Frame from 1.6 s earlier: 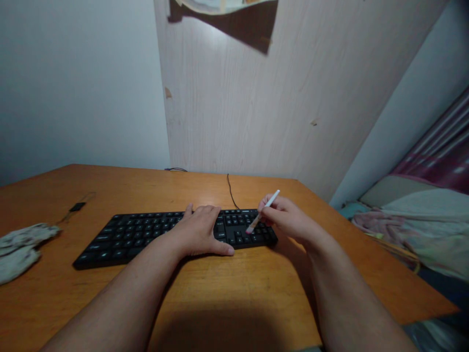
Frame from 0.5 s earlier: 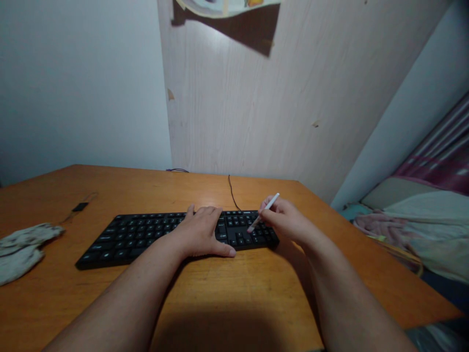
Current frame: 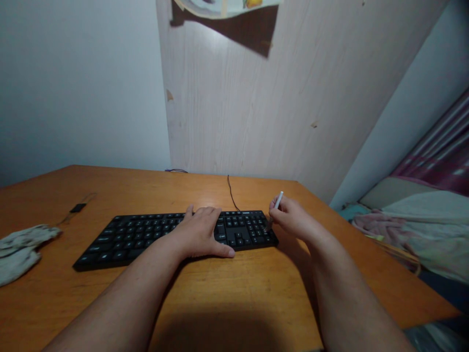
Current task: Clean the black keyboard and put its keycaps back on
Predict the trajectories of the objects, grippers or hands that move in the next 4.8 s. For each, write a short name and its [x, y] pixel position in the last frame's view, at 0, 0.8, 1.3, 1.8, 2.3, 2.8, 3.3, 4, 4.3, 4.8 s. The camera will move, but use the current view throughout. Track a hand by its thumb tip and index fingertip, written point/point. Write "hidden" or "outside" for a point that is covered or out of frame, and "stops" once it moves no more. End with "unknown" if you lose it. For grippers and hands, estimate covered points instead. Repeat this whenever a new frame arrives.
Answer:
small white-handled brush: [276, 208] [262, 210] [277, 203] [261, 208] [282, 200] [264, 205] [267, 200] [258, 214] [258, 221] [254, 224]
right hand: [272, 213]/[272, 214] [259, 210]/[259, 212] [273, 205]/[273, 207] [259, 208]/[259, 209] [276, 202]/[276, 204] [262, 205]/[262, 207] [263, 200]/[263, 203] [253, 214]/[255, 221] [254, 215]/[254, 219] [251, 218]/[251, 224]

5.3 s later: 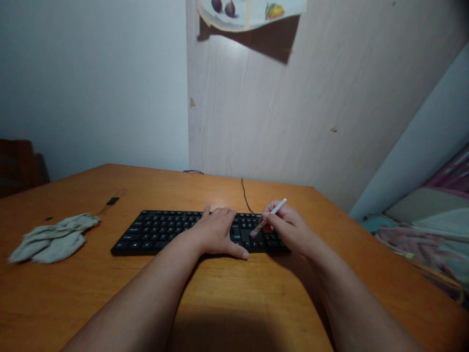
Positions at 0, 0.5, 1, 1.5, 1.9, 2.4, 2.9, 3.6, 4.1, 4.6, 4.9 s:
small white-handled brush: [268, 217] [263, 221] [261, 231] [271, 210] [265, 216] [259, 211] [258, 217] [267, 216] [269, 213] [272, 212] [267, 216]
right hand: [265, 215]/[265, 222] [260, 220]/[261, 226] [255, 224]/[257, 231] [266, 206]/[268, 214] [261, 212]/[263, 218] [255, 213]/[253, 214] [256, 217]/[254, 222] [264, 213]/[262, 219] [264, 211]/[262, 217] [267, 210]/[265, 217] [262, 215]/[260, 222]

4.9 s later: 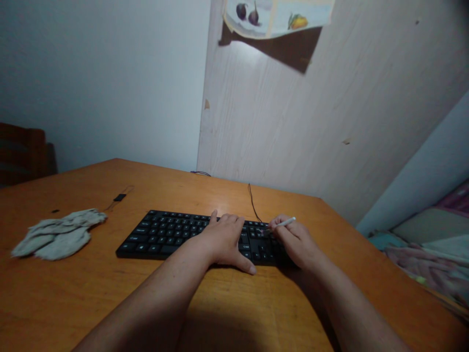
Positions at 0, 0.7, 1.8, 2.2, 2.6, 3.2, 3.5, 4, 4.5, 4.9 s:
small white-handled brush: [278, 227] [285, 220] [295, 229] [290, 238] [286, 218] [288, 225] [288, 221] [296, 217] stops
left hand: [255, 275]/[246, 225] [255, 275]/[246, 223] [255, 275]/[246, 223] [255, 274]/[246, 222] [255, 275]/[246, 222] [253, 273]/[246, 223] [252, 273]/[245, 221] [252, 273]/[245, 219] [254, 271]/[247, 220] [244, 213]/[224, 196]
right hand: [274, 225]/[271, 232] [282, 219]/[279, 228] [289, 222]/[291, 233] [284, 232]/[286, 244] [282, 219]/[277, 223] [285, 222]/[284, 231] [284, 222]/[282, 230] [292, 215]/[290, 225] [296, 211]/[292, 218] [293, 211]/[290, 213]

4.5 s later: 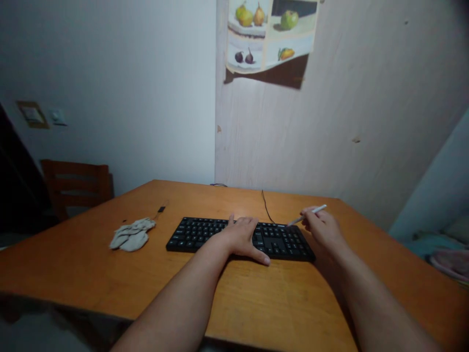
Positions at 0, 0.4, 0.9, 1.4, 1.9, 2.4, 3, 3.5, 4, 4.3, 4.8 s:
small white-handled brush: [307, 215] [305, 215] [298, 219] [299, 218] [313, 216] [290, 213] [263, 213] [234, 213] [214, 211] [207, 209] [201, 209]
black keyboard: [240, 240] [240, 240] [240, 240] [241, 242] [250, 242] [245, 245] stops
left hand: [267, 263]/[260, 221] [255, 214]/[239, 202] [195, 203]/[196, 210] [184, 203]/[194, 212] [188, 197]/[200, 211] [184, 196]/[201, 208] [183, 196]/[204, 208] [183, 197]/[206, 208] [184, 197]/[207, 208] [184, 197]/[207, 207] [183, 197]/[204, 205]
right hand: [302, 211]/[301, 218] [301, 211]/[299, 213] [296, 216]/[294, 217] [296, 216]/[294, 215] [310, 215]/[308, 216] [284, 211]/[287, 217] [257, 214]/[260, 220] [229, 211]/[233, 218] [209, 210]/[212, 217] [202, 209]/[205, 216] [193, 208]/[198, 214]

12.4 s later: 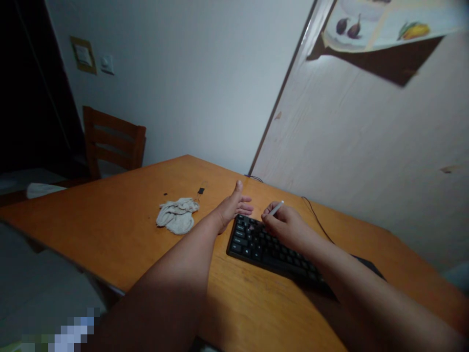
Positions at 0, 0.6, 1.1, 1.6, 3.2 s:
small white-handled brush: [269, 216] [292, 224] [315, 233] [337, 241] [395, 246]
right hand: [263, 215]/[265, 221] [287, 222]/[289, 227] [311, 232]/[313, 236] [333, 239]/[336, 245] [384, 245]/[380, 247]

